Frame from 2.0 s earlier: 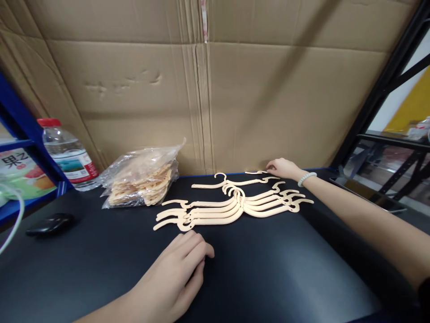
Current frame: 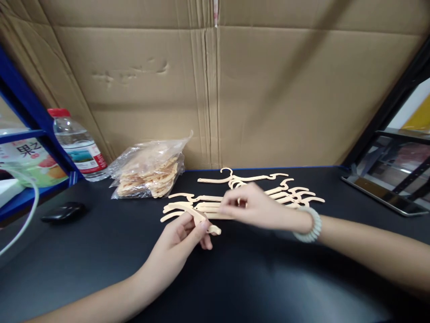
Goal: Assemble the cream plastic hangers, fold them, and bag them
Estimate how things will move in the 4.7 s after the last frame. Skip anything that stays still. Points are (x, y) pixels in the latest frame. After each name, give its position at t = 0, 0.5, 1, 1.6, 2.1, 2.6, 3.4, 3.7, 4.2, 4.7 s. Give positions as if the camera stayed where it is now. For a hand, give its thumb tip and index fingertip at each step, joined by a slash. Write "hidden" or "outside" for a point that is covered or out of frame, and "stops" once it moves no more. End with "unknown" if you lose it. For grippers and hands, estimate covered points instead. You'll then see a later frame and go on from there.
cream hanger end piece: (196, 217) (188, 213) (182, 207) (182, 207) (192, 208) (194, 212) (197, 209) (195, 210) (191, 213) (192, 215)
cream folding hanger body: (232, 178) (233, 176) (258, 172) (275, 205) (277, 211) (276, 218) (274, 211) (270, 216) (265, 209) (265, 213)
left hand: (215, 221)/(209, 235) (213, 223)/(203, 232) (206, 219)/(203, 226) (207, 220)/(203, 225) (213, 224)/(210, 229) (215, 233)/(208, 237) (211, 231)/(205, 235) (211, 233)/(202, 238) (211, 232)/(202, 239) (213, 236)/(199, 240)
right hand: (221, 209)/(224, 215) (249, 179)/(251, 180) (275, 185)/(274, 182) (284, 212)/(280, 207) (284, 213)/(283, 213) (286, 216)/(284, 215) (284, 214)/(277, 213) (283, 218)/(279, 219) stops

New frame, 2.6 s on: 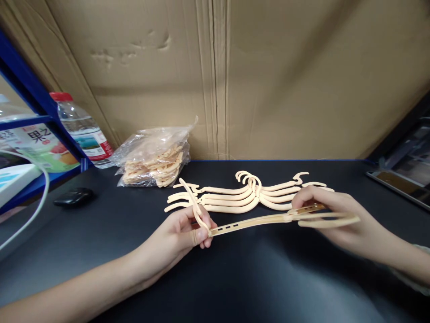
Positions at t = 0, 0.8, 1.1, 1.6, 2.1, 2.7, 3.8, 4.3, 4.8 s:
cream hanger end piece: (195, 207) (198, 203) (196, 204) (192, 207) (192, 210) (191, 207) (190, 206) (179, 206) (179, 211)
cream folding hanger body: (289, 216) (287, 208) (283, 214) (276, 205) (276, 209) (278, 207) (272, 216) (268, 203) (270, 189)
left hand: (219, 230)/(211, 233) (215, 228)/(208, 231) (215, 229)/(205, 233) (215, 229)/(204, 235) (216, 234)/(202, 236) (210, 230)/(199, 233) (204, 239)/(196, 231) (208, 225)/(196, 225) (212, 216)/(207, 220)
right hand: (300, 214)/(299, 214) (298, 212)/(290, 210) (297, 216)/(293, 218) (294, 216)/(292, 217) (294, 218)/(290, 216) (295, 213)/(293, 213) (296, 224)/(290, 226) (293, 223)/(287, 219) (291, 213)/(287, 207)

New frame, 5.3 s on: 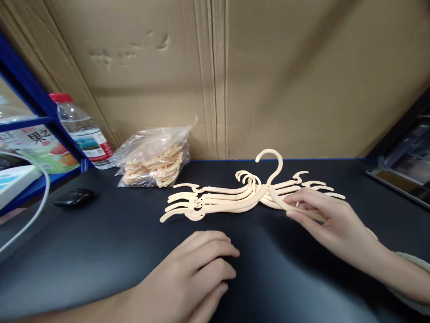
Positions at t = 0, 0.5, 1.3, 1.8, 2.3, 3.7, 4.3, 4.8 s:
cream hanger end piece: (185, 213) (178, 225) (185, 203) (189, 190) (192, 182) hidden hidden hidden
cream folding hanger body: (267, 188) (256, 204) (253, 198) (250, 187) (248, 180) stops
cream plastic hanger: (258, 199) (258, 199) (253, 193) (251, 183) (249, 175) stops
cream plastic hanger: (256, 195) (256, 195) (253, 189) (251, 179) (250, 173) stops
cream plastic hanger: (256, 190) (256, 190) (253, 186) (251, 176) (249, 170) stops
cream plastic hanger: (252, 186) (252, 186) (251, 182) (249, 172) (247, 167) stops
left hand: (227, 283)/(249, 288) (223, 281)/(236, 255) (223, 270)/(235, 239) (223, 242)/(232, 220) (224, 231)/(231, 210) unknown
right hand: (290, 210)/(285, 206) (285, 216)/(279, 221) (281, 210)/(270, 191) (274, 196)/(263, 181) (270, 186)/(261, 175) (276, 186)/(265, 183) (279, 188)/(271, 187) unknown

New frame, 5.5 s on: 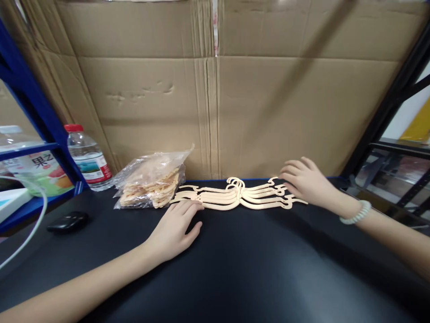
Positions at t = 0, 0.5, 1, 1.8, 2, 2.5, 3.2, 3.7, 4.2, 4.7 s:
cream hanger end piece: hidden (189, 201) (189, 201) (190, 202) (193, 207) (194, 194) (194, 198) (212, 195) (206, 213) (200, 217)
cream folding hanger body: (241, 200) (241, 200) (241, 200) (241, 197) (244, 191) (256, 179) (250, 189) (245, 196) (241, 196) (235, 197)
left hand: (198, 222)/(205, 213) (205, 238)/(216, 232) (207, 240)/(217, 234) (207, 235)/(215, 226) (203, 225)/(208, 220) (201, 222)/(199, 219) (198, 216)/(191, 197) (206, 226)/(207, 202) (206, 227)/(212, 207) (204, 217)/(208, 210)
right hand: (275, 193)/(271, 190) (264, 208)/(262, 209) (263, 210)/(260, 210) (264, 206)/(264, 209) (266, 203)/(265, 205) (270, 195)/(267, 188) (270, 202)/(263, 200) (265, 208)/(259, 206) (264, 210)/(256, 208) (265, 212)/(254, 210)

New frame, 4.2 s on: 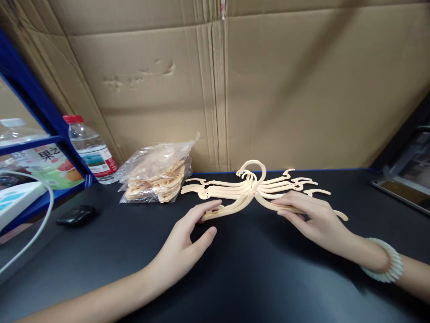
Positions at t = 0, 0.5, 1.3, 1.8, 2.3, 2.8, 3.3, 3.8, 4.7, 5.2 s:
cream hanger end piece: (214, 209) (208, 213) (206, 211) (206, 212) (202, 210) (198, 207) (227, 227) (233, 230) (239, 233) (241, 223)
cream folding hanger body: (254, 192) (246, 192) (241, 184) (242, 184) (243, 195) (245, 205) (250, 260) (250, 264) (251, 270) (250, 248)
left hand: (214, 226)/(220, 204) (212, 216)/(216, 207) (211, 213)/(214, 205) (211, 213)/(215, 205) (207, 208)/(208, 202) (205, 207)/(199, 198) (229, 223)/(226, 223) (233, 231)/(231, 227) (242, 241)/(240, 233) (232, 250)/(237, 217)
right hand: (282, 209)/(272, 206) (282, 210)/(269, 207) (296, 204)/(290, 204) (293, 204)/(279, 199) (289, 208)/(277, 199) (292, 201)/(282, 185) (274, 228)/(269, 228) (277, 271)/(246, 248) (278, 296)/(258, 276) (274, 279)/(246, 230)

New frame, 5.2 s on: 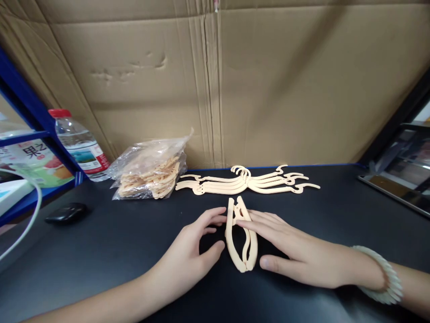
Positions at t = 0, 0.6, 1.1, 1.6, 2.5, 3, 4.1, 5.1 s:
cream hanger end piece: (233, 215) (230, 220) (232, 218) (226, 208) (226, 204) stops
cream folding hanger body: (242, 239) (242, 241) (239, 240) (232, 228) (232, 223) stops
left hand: (225, 241)/(230, 211) (225, 260)/(239, 232) (226, 258)/(239, 231) (219, 244)/(230, 224) (216, 230)/(225, 219) (215, 235)/(226, 224) (214, 235)/(226, 225) (212, 232)/(223, 224)
right hand: (264, 266)/(238, 222) (262, 252)/(240, 230) (263, 249)/(243, 238) (264, 249)/(239, 226) (266, 251)/(245, 225) (266, 253)/(244, 226) (267, 254)/(244, 226) (276, 195)/(277, 198)

